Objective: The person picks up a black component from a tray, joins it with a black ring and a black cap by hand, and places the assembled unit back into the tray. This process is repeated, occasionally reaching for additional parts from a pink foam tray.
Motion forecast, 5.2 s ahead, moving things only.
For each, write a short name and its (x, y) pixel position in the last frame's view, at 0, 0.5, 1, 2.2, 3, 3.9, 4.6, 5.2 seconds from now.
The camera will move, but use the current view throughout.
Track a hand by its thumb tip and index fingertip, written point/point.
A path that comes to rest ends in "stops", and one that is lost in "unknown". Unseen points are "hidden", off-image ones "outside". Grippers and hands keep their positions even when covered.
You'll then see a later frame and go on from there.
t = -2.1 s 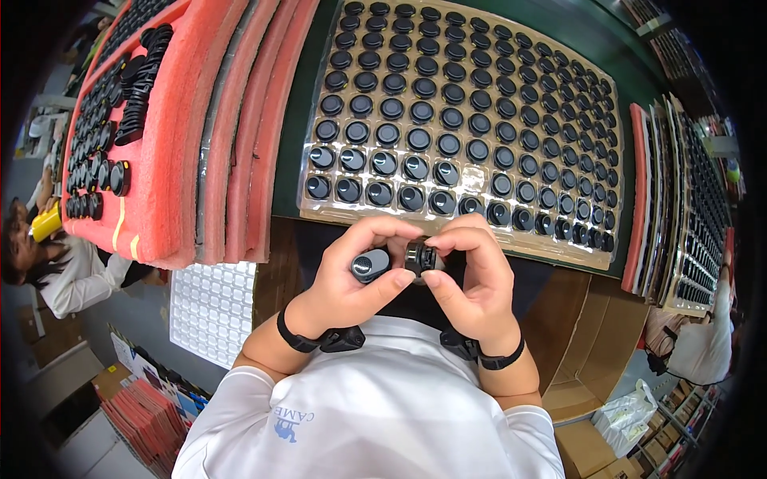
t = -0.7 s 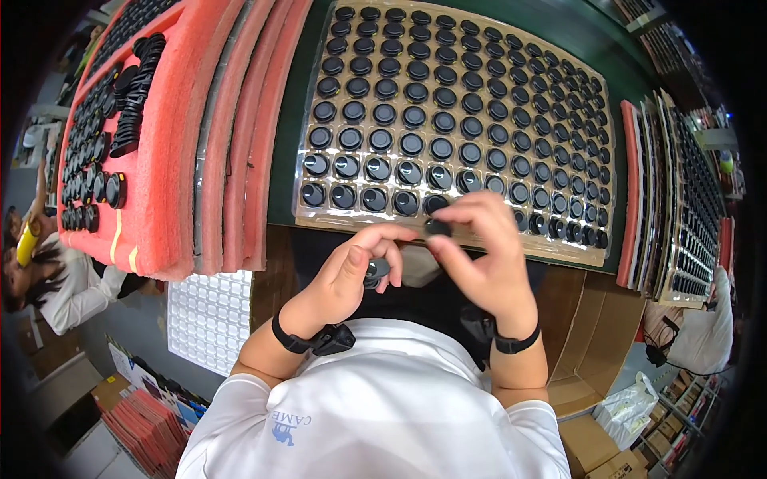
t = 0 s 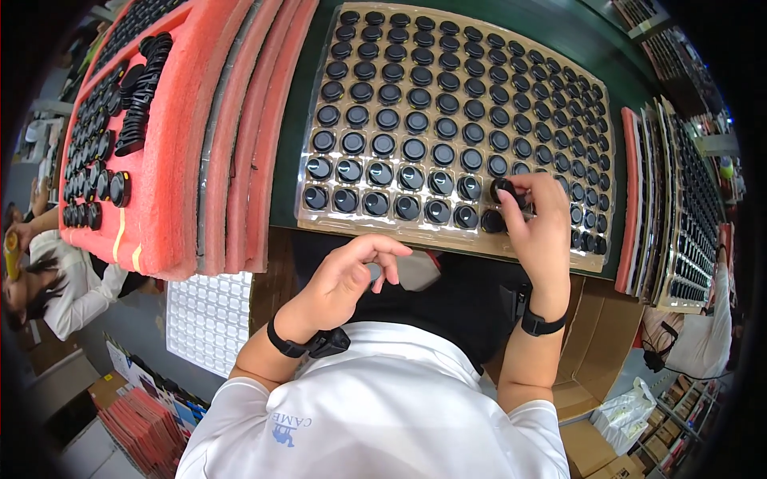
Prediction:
stack of black caps: (369, 274) (381, 291) (380, 301) (338, 301) (348, 288) (389, 291) (371, 290) (370, 288)
round black component: (503, 190) (430, 270) (425, 274) (397, 314) (402, 301) (432, 276) (416, 282) (419, 277)
black cap: (508, 192) (437, 266) (433, 265) (459, 322) (472, 350) (436, 273) hidden hidden
left hand: (366, 273)/(407, 252) (415, 285)/(424, 254) (407, 283)/(419, 260) (374, 336)/(403, 287) (376, 312)/(405, 279) (420, 301)/(412, 257) (398, 302)/(379, 252) (400, 300)/(375, 250)
right hand: (505, 200)/(512, 187) (434, 273)/(441, 247) (431, 273)/(434, 246) (492, 332)/(441, 301) (479, 379)/(472, 333) (459, 277)/(443, 254) (419, 268)/(412, 252) (422, 281)/(418, 244)

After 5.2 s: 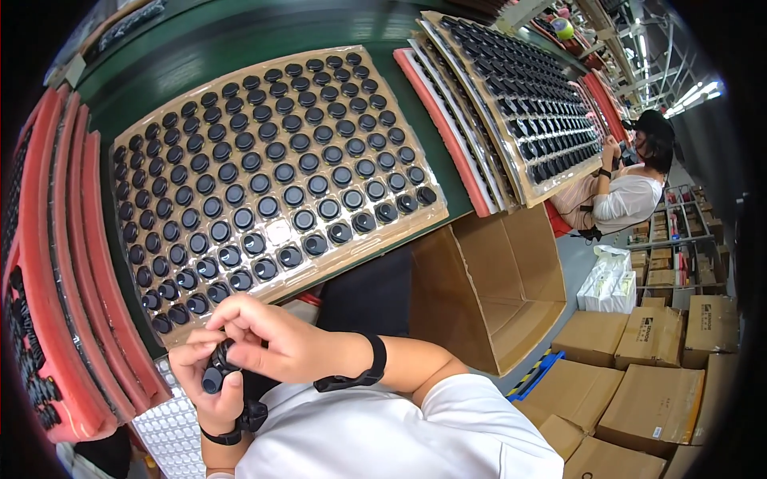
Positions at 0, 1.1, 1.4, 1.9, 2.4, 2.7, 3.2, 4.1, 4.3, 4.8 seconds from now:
stack of black caps: (213, 378) (213, 358) (216, 353) (233, 360) (223, 356) (214, 353) (225, 356) (217, 357) (226, 356) (217, 367)
round black component: (224, 356) (283, 230) (278, 232) stops
round black component: (303, 219) (303, 219) (303, 219) (303, 219) (303, 219) (306, 218) (251, 333) (240, 335) (248, 332) (233, 345)
black cap: hidden hidden hidden hidden (313, 215) (309, 217) (255, 331) (260, 318) hidden hidden
left hand: (240, 375)/(202, 347) (180, 361)/(229, 323) (178, 354)/(229, 308) (201, 346)/(239, 293) (196, 350)/(239, 308) (225, 348)/(236, 312) (257, 351)/(242, 315) (247, 350)/(229, 318) (258, 352)/(228, 322) (248, 365)/(217, 336)
right hand: (228, 357)/(217, 328) (291, 232)/(288, 216) (277, 247)/(272, 229) (254, 345)/(236, 330) (313, 220)/(311, 205) (310, 225)/(307, 210) (259, 337)/(246, 317) (266, 305)/(246, 301) (247, 332)/(236, 312) (238, 337)/(224, 327)

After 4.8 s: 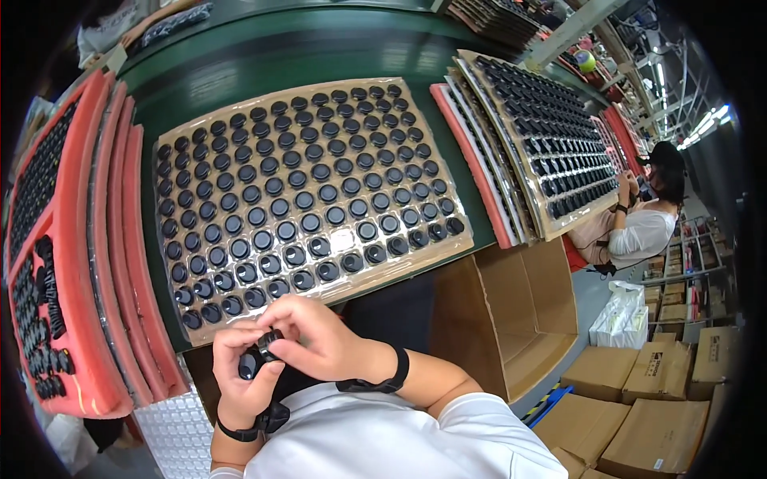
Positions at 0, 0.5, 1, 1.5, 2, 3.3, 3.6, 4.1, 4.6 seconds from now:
stack of black caps: (249, 364) (246, 368) (237, 362) (242, 348) (247, 349) (264, 355) stops
round black component: (268, 345) (266, 349) (257, 342) (265, 326) (345, 233) (336, 242) stops
round black component: (367, 231) (367, 231) (367, 231) (367, 231) (367, 231) (367, 231) (370, 230) (292, 333) (273, 334)
black cap: hidden hidden hidden hidden hidden (323, 273) (377, 230) (302, 331) (308, 315)
left hand: (280, 365)/(253, 336) (277, 370)/(249, 338) (264, 363)/(237, 332) (249, 352)/(250, 316) (238, 353)/(265, 323) (237, 342)/(281, 311) (235, 345)/(282, 321) (292, 344)/(286, 312) (266, 342)/(280, 317)
right hand: (276, 337)/(263, 327) (273, 338)/(259, 329) (268, 354)/(263, 326) (282, 332)/(274, 309) (361, 236)/(358, 220) (329, 286)/(326, 268) (380, 232)/(380, 218) (311, 331)/(302, 312) (312, 312)/(295, 303)

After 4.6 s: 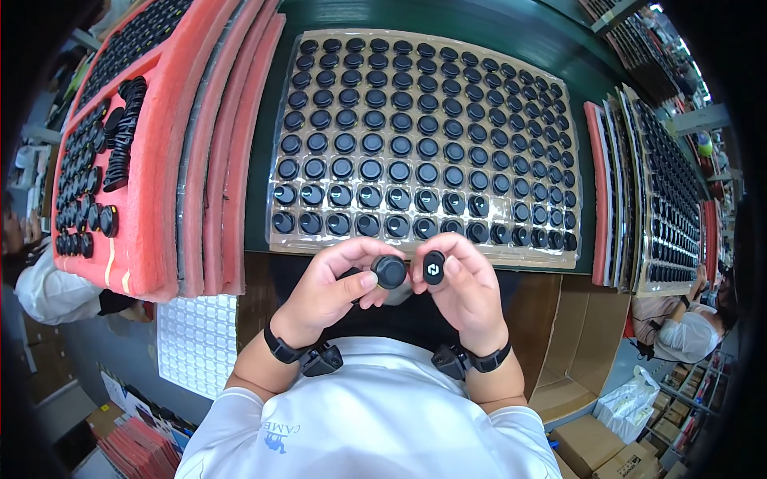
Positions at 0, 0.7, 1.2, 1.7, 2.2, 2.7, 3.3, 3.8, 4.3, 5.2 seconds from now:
stack of black caps: (360, 286) (358, 291) (359, 294) (359, 293) (357, 285) (360, 284) (363, 283) (370, 297) (396, 282) (445, 214)
round black component: (388, 272) (389, 285) (388, 289) (390, 289) (392, 282) (502, 208) stops
round black component: (521, 212) (521, 212) (521, 212) (521, 212) (521, 212) (521, 212) (521, 212) (521, 212) (521, 212) (468, 229)
black cap: (434, 267) (412, 283) (419, 286) (426, 281) (402, 282) hidden hidden hidden hidden hidden
black cap: hidden hidden hidden hidden hidden hidden hidden (381, 295) (495, 231) (494, 223)
left hand: (377, 277)/(397, 256) (395, 306)/(385, 265) (395, 314)/(388, 272) (392, 314)/(385, 271) (391, 301)/(385, 263) (360, 275)/(389, 257) (339, 263)/(397, 252) (352, 261)/(404, 233) (399, 255)/(428, 246) (473, 233)/(476, 203)
right hand: (442, 265)/(423, 249) (416, 276)/(402, 256) (422, 280)/(403, 270) (437, 276)/(411, 254) (396, 304)/(401, 267) (507, 217)/(514, 205) (508, 211)/(515, 199) (385, 309)/(382, 283) (489, 242)/(498, 224) (495, 226)/(506, 196)

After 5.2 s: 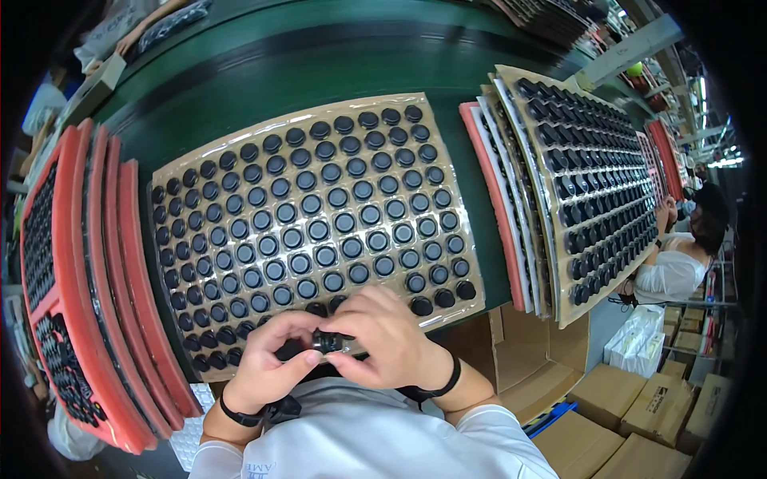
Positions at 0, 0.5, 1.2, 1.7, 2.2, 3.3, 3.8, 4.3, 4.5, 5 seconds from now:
stack of black caps: (289, 348) (272, 366) (249, 393) (270, 397) (271, 400) (278, 401) (276, 402) (271, 402) (271, 397) (270, 395)
round black component: (325, 341) (302, 359) (265, 392) (288, 397) (293, 403) (298, 398) (298, 399) (292, 400) (290, 395) (376, 297)
left hand: (320, 355)/(321, 320) (307, 373)/(302, 337) (278, 404)/(269, 375) (300, 405)/(291, 380) (299, 405)/(295, 378) (315, 403)/(295, 377) (314, 408)/(296, 380) (308, 410)/(289, 379) (307, 407)/(290, 373) (266, 395)/(286, 355)
right hand: (332, 350)/(328, 325) (302, 367)/(300, 345) (271, 393)/(262, 378) (293, 398)/(285, 382) (303, 400)/(289, 382) (310, 388)/(296, 367) (319, 384)/(302, 368) (320, 403)/(308, 368) (307, 400)/(305, 371) (390, 301)/(389, 286)

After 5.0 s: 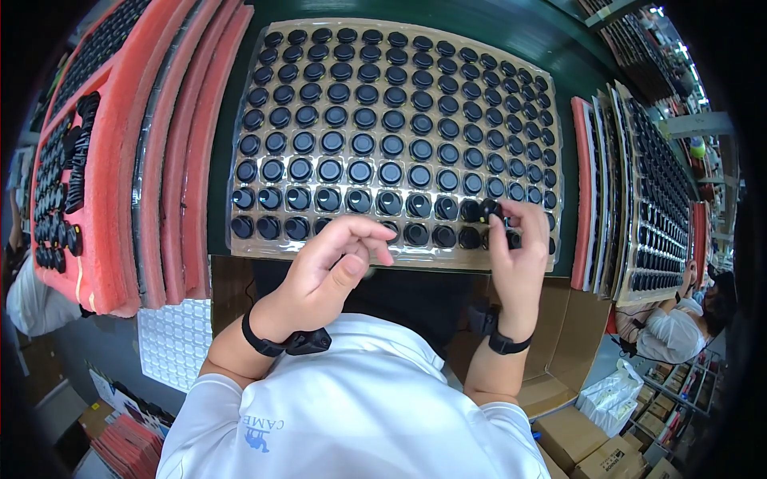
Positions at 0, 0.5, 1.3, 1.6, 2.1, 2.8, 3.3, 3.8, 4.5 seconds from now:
stack of black caps: (351, 274) (355, 268) (366, 276) (366, 272) (366, 266) (356, 262) (349, 258) (352, 272) (351, 274)
round black component: (514, 216) (514, 216) (514, 216) (516, 218) (471, 241) (394, 253) (392, 252) (399, 266) (397, 271)
black cap: hidden hidden (418, 253) (521, 222) (476, 242) (437, 247) (437, 244) (431, 266) (433, 273)
left hand: (361, 266)/(387, 233) (338, 252)/(392, 231) (356, 247)/(398, 214) (380, 263)/(407, 246) (406, 273)/(412, 245) (380, 255)/(403, 237) (386, 265)/(397, 234) (398, 294)/(395, 248) (398, 298)/(396, 251)
right hand: (494, 223)/(501, 207) (502, 217)/(508, 204) (423, 267)/(424, 246) (512, 226)/(522, 211) (478, 249)/(490, 229) (445, 255)/(431, 227) (454, 245)/(429, 223) (425, 262)/(418, 235) (436, 270)/(425, 235)

